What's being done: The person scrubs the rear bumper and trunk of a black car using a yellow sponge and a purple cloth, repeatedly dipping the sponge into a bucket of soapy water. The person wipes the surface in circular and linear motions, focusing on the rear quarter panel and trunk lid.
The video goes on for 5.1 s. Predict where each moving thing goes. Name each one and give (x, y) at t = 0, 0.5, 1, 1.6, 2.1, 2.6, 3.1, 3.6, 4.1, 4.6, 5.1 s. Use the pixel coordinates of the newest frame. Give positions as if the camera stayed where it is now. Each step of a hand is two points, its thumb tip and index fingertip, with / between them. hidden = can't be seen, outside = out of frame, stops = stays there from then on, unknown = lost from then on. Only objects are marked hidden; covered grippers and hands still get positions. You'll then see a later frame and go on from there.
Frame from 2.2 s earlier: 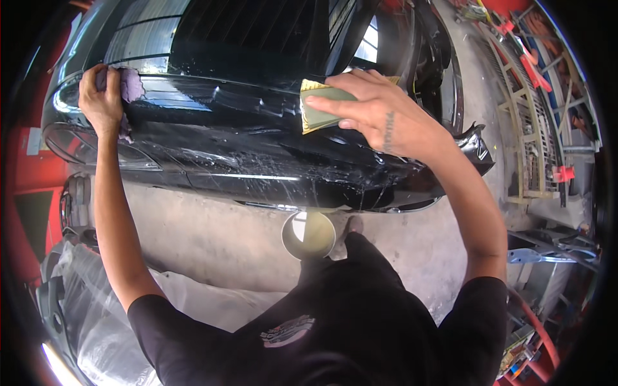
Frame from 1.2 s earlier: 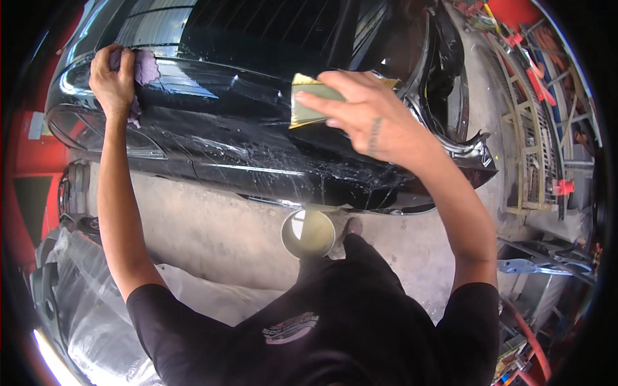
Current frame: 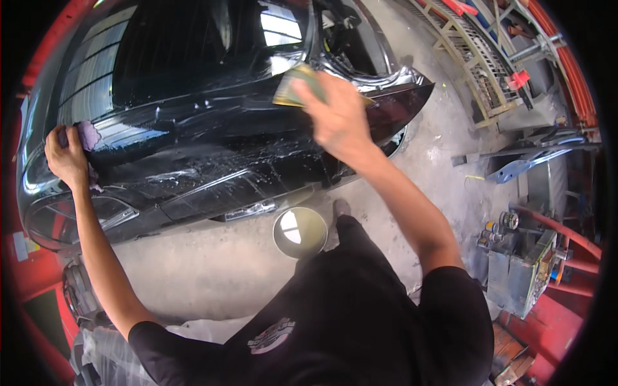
yellow-green sanding sponge block: (303, 89) (250, 98) (192, 123) (317, 108) (351, 107) (313, 87) (328, 87) (373, 89) (413, 93) (340, 106) (276, 114)
right hand: (315, 111)/(298, 84) (267, 117)/(238, 97) (215, 140)/(180, 127) (307, 126)/(302, 110) (348, 126)/(347, 105) (319, 108)/(308, 83) (330, 107)/(322, 80) (371, 109)/(372, 82) (407, 108)/(411, 86) (343, 120)/(339, 100) (277, 124)/(263, 105)

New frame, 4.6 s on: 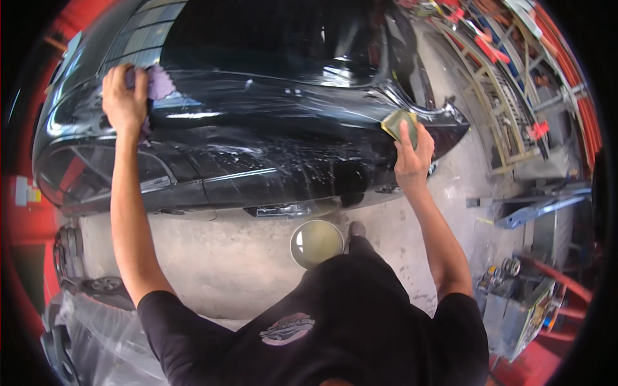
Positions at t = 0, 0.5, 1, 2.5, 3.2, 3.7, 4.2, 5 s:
yellow-green sanding sponge block: (402, 127) (353, 119) (373, 118) (280, 94) (321, 101) (301, 91) (340, 100) (386, 108)
left hand: (140, 69)/(130, 66) (143, 67)/(135, 64) (139, 63)/(133, 62) (136, 65)/(129, 64) (128, 70)/(122, 67) (136, 68)/(129, 65) (129, 73)/(123, 71) (126, 73)/(121, 70)
right hand: (400, 140)/(404, 121) (350, 128)/(347, 108) (374, 135)/(373, 113) (289, 116)/(269, 92) (328, 124)/(315, 95) (315, 116)/(299, 88) (347, 120)/(337, 92) (391, 126)/(381, 99)

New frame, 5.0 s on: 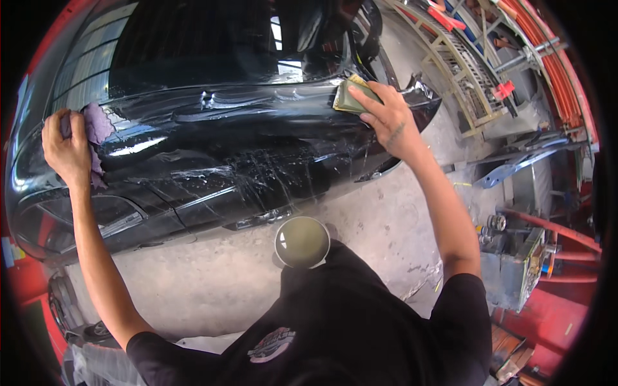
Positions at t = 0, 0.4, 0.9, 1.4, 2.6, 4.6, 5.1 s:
yellow-green sanding sponge block: (356, 96) (354, 96) (314, 90) (352, 92) (370, 99) (328, 89) (325, 136)
right hand: (364, 114)/(350, 88) (362, 114)/(349, 88) (324, 111)/(304, 84) (363, 106)/(347, 84) (373, 119)/(363, 94) (330, 110)/(320, 82) (335, 154)/(323, 129)

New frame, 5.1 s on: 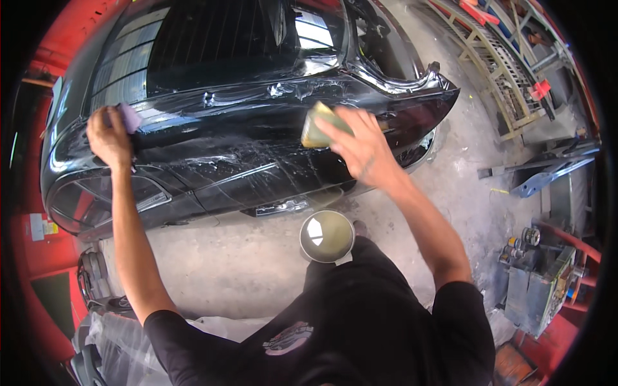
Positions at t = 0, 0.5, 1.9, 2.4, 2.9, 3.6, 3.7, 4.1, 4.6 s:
yellow-green sanding sponge block: (326, 127) (405, 181) (361, 103) (310, 103) (244, 92) (107, 108) (91, 111) (111, 108) (123, 117)
purple cloth: (127, 120) (319, 110) (127, 110) (115, 115) (103, 127) (102, 127) (98, 129) (94, 131) (94, 132)
left hand: (116, 105)/(110, 104) (372, 84)/(367, 77) (107, 103)/(101, 98) (94, 111)/(87, 110) (84, 124)/(78, 123) (82, 130)/(75, 131) stops
right hand: (338, 146)/(322, 121) (404, 201)/(405, 175) (355, 123)/(344, 98) (308, 123)/(291, 100) (251, 104)/(222, 87) (126, 112)/(102, 112) (106, 117)/(87, 117) (129, 107)/(105, 107) (145, 116)/(115, 121)

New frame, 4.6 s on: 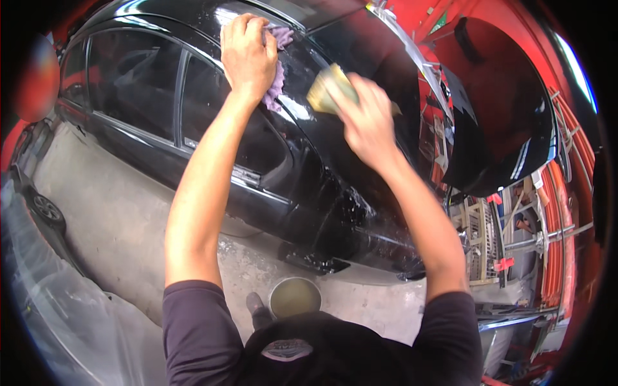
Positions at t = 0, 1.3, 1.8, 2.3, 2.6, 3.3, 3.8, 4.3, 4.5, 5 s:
yellow-green sanding sponge block: (336, 93) (330, 142) (315, 115) (303, 99) (329, 134) (310, 69) (312, 60) (326, 123) (347, 156) (369, 170)
purple cloth: (276, 52) (261, 45) (261, 47) (259, 45) (250, 42) (256, 44) (255, 42) (245, 40) (270, 55) (266, 53)
left hand: (267, 30)/(265, 20) (263, 13)/outside (261, 11)/outside (262, 15)/outside (249, 15)/(249, 2) (253, 11)/(251, 0) (253, 13)/(252, 0) (258, 10)/outside (288, 27)/(289, 11) (282, 25)/(278, 12)
right hand: (347, 117)/(335, 89) (334, 152)/(318, 128) (322, 135)/(302, 106) (317, 122)/(295, 95) (337, 147)/(318, 123) (323, 98)/(305, 69) (323, 90)/(308, 62) (334, 151)/(332, 129) (350, 170)/(347, 155) (365, 184)/(367, 169)

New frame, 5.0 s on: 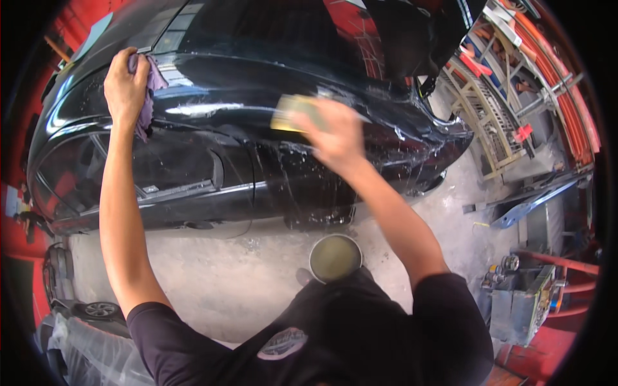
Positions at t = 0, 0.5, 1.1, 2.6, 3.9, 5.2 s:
yellow-green sanding sponge block: (298, 115) (298, 116) (402, 122) (445, 158) (370, 104) (254, 68)
purple cloth: (150, 83) (149, 82) (148, 81) (395, 158) (184, 82) (175, 85)
left hand: (143, 55)/(135, 47) (142, 55)/(135, 49) (141, 54)/(134, 49) (392, 144)/(398, 132) (167, 56)/(158, 48) (153, 66)/(141, 56)
right hand: (305, 130)/(294, 116) (306, 132)/(297, 117) (378, 132)/(378, 111) (442, 171)/(448, 151) (366, 117)/(354, 92) (268, 87)/(246, 65)

